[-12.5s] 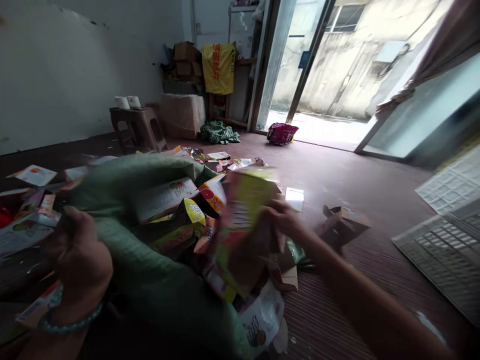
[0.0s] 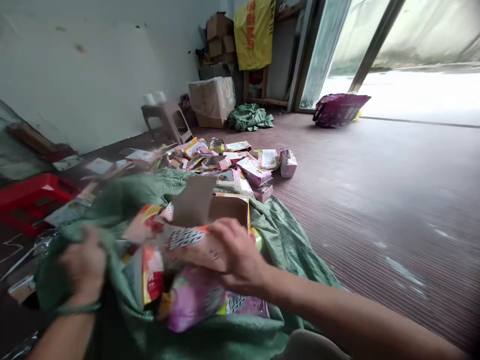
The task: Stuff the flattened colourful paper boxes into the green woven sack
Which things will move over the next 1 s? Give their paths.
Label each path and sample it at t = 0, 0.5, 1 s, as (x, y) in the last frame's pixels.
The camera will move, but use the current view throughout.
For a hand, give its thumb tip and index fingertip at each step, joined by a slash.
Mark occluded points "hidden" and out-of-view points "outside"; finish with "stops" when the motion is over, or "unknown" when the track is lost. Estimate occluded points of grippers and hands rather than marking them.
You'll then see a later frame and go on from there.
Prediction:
green woven sack: hidden (162, 249) (170, 259)
orange and white paper box: (191, 245) (180, 281) (178, 287)
right hand: (210, 262)/(213, 225) (190, 286)/(185, 257) (270, 196)/(273, 201)

